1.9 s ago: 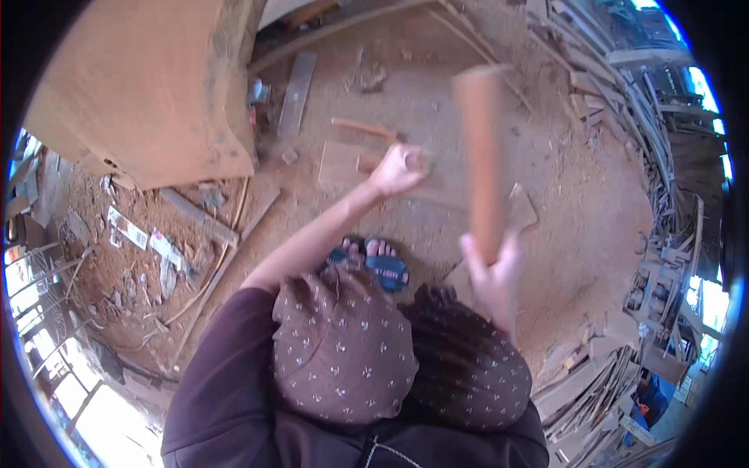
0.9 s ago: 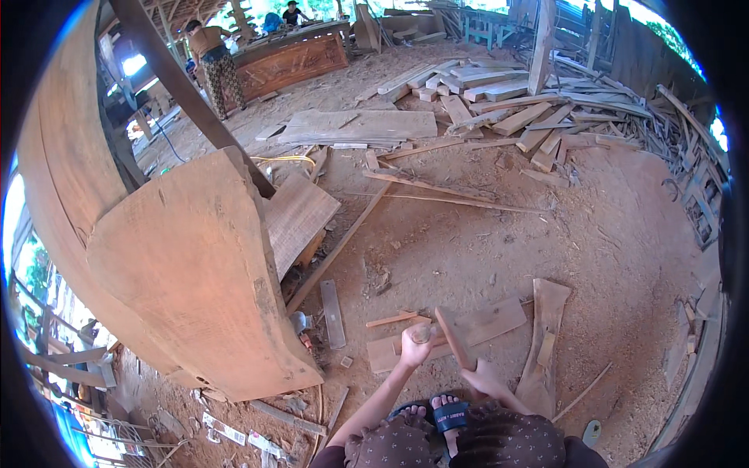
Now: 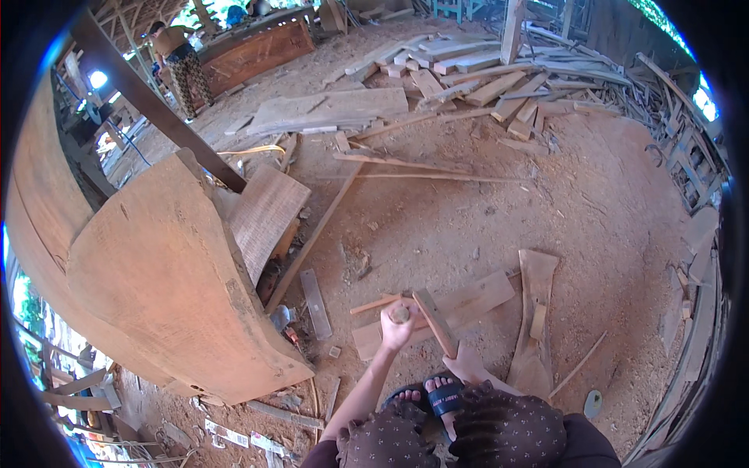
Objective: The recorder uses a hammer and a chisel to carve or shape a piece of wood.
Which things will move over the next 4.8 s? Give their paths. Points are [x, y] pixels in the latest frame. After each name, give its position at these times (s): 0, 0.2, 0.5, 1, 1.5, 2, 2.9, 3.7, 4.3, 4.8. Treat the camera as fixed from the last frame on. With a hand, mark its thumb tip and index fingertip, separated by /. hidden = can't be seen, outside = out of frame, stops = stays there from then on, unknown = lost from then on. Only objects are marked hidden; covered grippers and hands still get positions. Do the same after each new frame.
wooden stick mallet: [435, 324] [439, 315] [432, 313] [429, 311] [431, 317] [471, 288] [408, 321] [450, 295] [445, 280] [455, 293]
wooden-handled chisel: [400, 314] [401, 295] [386, 292] [387, 289] [391, 308] [393, 304] [404, 298] [398, 306] [408, 303] [407, 302]
left hand: [416, 307]/[414, 315] [410, 290]/[408, 296] [402, 281]/[400, 290] [399, 275]/[398, 283] [411, 300]/[405, 308] [411, 297]/[408, 306] [423, 301]/[417, 302] [419, 325]/[407, 297] [411, 334]/[396, 313] [416, 327]/[396, 302]
right hand: [445, 359]/[459, 350] [447, 350]/[460, 339] [441, 349]/[457, 341] [437, 350]/[454, 342] [440, 356]/[455, 348] [470, 325]/[481, 309] [453, 354]/[461, 337] [450, 331]/[469, 323] [441, 307]/[457, 284] [379, 297]/[396, 304]

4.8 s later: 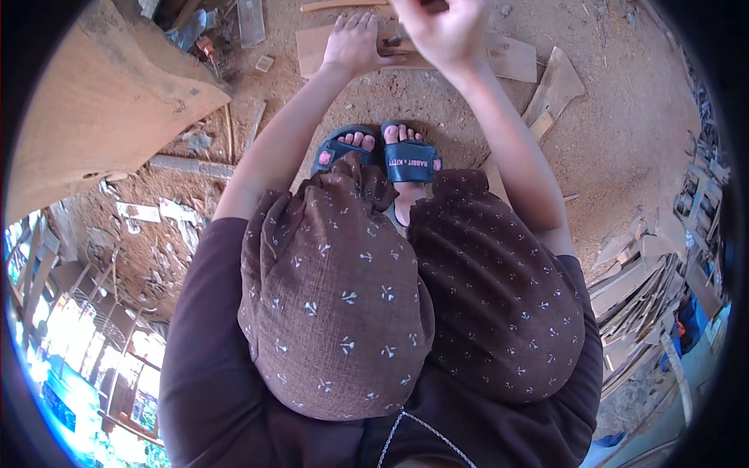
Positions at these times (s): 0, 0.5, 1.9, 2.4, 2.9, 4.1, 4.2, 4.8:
wooden stick mallet: [477, 44] [484, 69] stops
wooden-handled chisel: [417, 14] [393, 21] [425, 17] [429, 9] [438, 18] [419, 24] [424, 23] [495, 44]
small wood block with mortise: [391, 47] [398, 37] [409, 39] [392, 40] [390, 41] [392, 40] [395, 41] [398, 32]
left hand: [398, 59]/[380, 18] [404, 57]/[369, 27] [409, 62]/[379, 13] [372, 66]/[359, 33] [366, 67]/[349, 38] [376, 62]/[370, 30] [376, 62]/[371, 30] [371, 74]/[376, 41]
right hand: outside/[414, 0] outside outside outside outside outside outside [558, 17]/[554, 29]

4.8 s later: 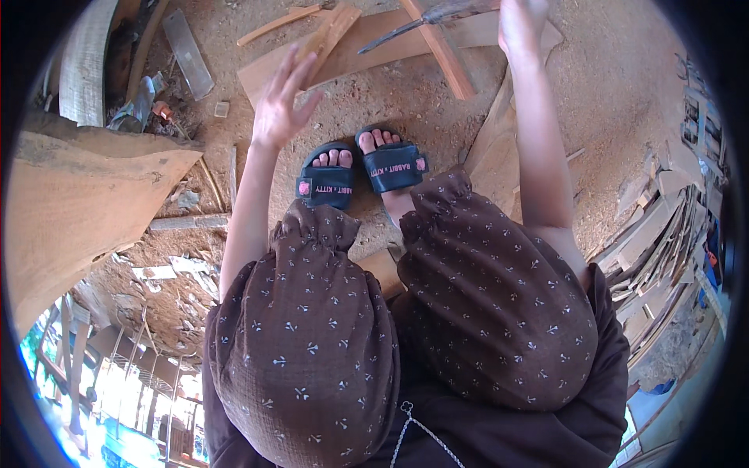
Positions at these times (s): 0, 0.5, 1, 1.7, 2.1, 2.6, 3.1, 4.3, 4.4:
wooden-handled chisel: [439, 14] [443, 25] [447, 28] [444, 27] [415, 29] [363, 20] [346, 28] [337, 16] [342, 18]
small wood block with mortise: [322, 42] [292, 33] [318, 37] [329, 60] [328, 56] [326, 52] [329, 52] hidden hidden
left hand: [319, 90]/[310, 56] [290, 66]/[260, 45] [290, 72]/[272, 51] [304, 61]/[291, 46] [314, 81]/[296, 59] [320, 77]/[296, 57] [322, 76]/[301, 46] [374, 38]/[367, 19] [377, 36]/[373, 23]
right hand: outside outside outside outside outside outside [349, 12]/outside [320, 35]/[345, 2] [335, 38]/[363, 10]

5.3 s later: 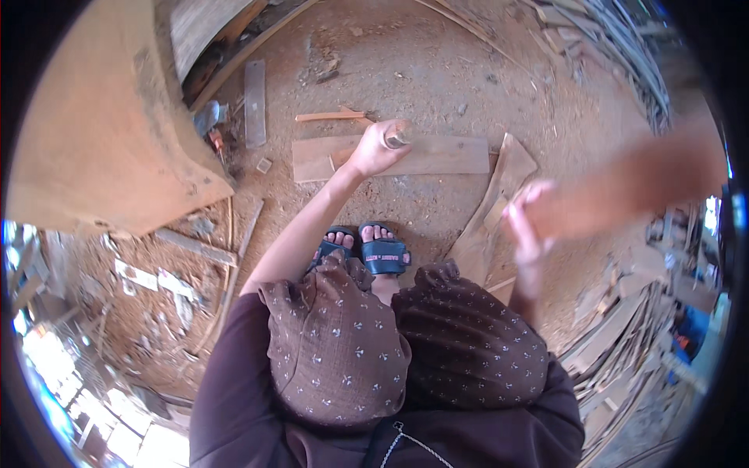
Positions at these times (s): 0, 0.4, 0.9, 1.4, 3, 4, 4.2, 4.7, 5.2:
wooden stick mallet: [626, 187] [595, 160] [428, 146] [617, 209] [459, 159] [398, 178] [397, 184] [397, 171] [397, 172]
wooden-handled chisel: [394, 138] [398, 136] [401, 141] [405, 137] [424, 150] [391, 123] [387, 122] [376, 120] [364, 119]
left hand: [405, 148]/[401, 137] [409, 146]/[410, 132] [412, 146]/[415, 128] [416, 147]/[416, 131] [445, 148]/[433, 142] [417, 117]/[406, 122] [429, 133]/[422, 132] [416, 103]/[407, 105] [376, 98]/[371, 86]
right hand: [497, 199]/[507, 188] [482, 210]/[494, 198] [466, 223]/[487, 207] [505, 216]/[509, 201] [448, 200]/[453, 205] [397, 219]/[415, 224] stops

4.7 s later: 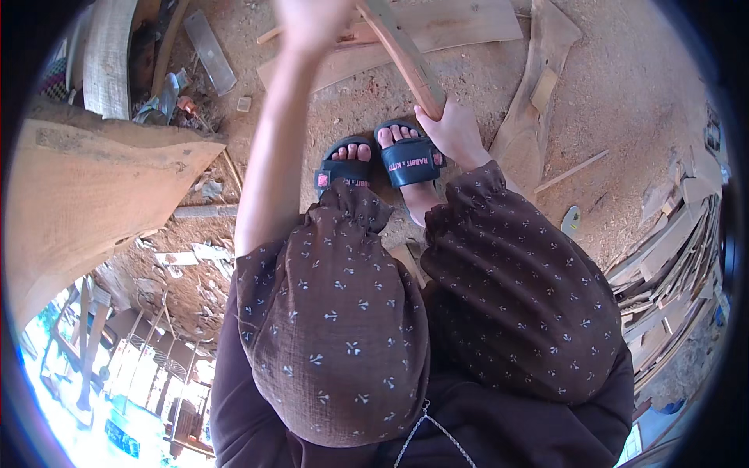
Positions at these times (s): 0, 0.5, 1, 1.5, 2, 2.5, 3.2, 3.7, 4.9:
wooden stick mallet: [404, 53] [405, 54] [402, 54] [401, 54] [407, 53] outside outside [368, 1] outside
wooden-handled chisel: [322, 1] [300, 6] [288, 12] [294, 13] [318, 5] [324, 12] [341, 4] [328, 6] outside
left hand: outside outside outside outside/[308, 8] outside/[340, 16] [360, 13]/[347, 25] [370, 6]/[357, 12] [370, 2]/[366, 5] outside
right hand: [420, 110]/[443, 110] [418, 113]/[442, 109] [418, 112]/[441, 109] [419, 113]/[441, 108] [420, 112]/[441, 106] [514, 86]/[525, 65] [490, 93]/[503, 72] [458, 99]/[478, 90] [447, 83]/[469, 75]

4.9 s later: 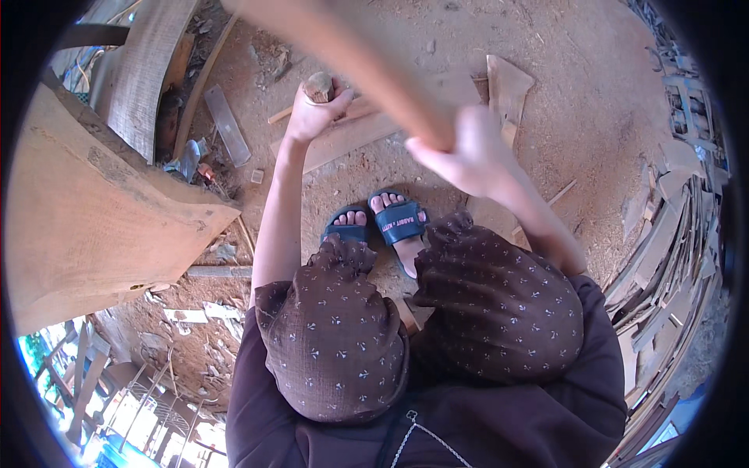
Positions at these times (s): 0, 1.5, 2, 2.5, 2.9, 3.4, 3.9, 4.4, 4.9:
wooden stick mallet: [351, 58] [378, 124] [379, 123] [379, 123] [382, 122] [381, 125] [382, 122] [401, 45] [354, 83]
wooden-handled chisel: [321, 89] [366, 159] [357, 156] [307, 106] [319, 99] [322, 97] [329, 91] [342, 99] [334, 101]
left hand: [349, 91]/[346, 89] [384, 166]/[378, 160] [374, 154]/[370, 152] [334, 94]/[331, 107] [348, 89]/[346, 102] [351, 90]/[348, 102] [356, 88]/[352, 97] [366, 95]/[364, 104] [358, 94]/[352, 100]
right hand: [416, 152]/[432, 144] [394, 173]/[414, 174] [395, 171]/[415, 174] [399, 172]/[420, 174] [400, 171]/[421, 171] [399, 172]/[419, 172] [401, 169]/[420, 169] [440, 167]/[453, 160] [423, 170]/[438, 154]

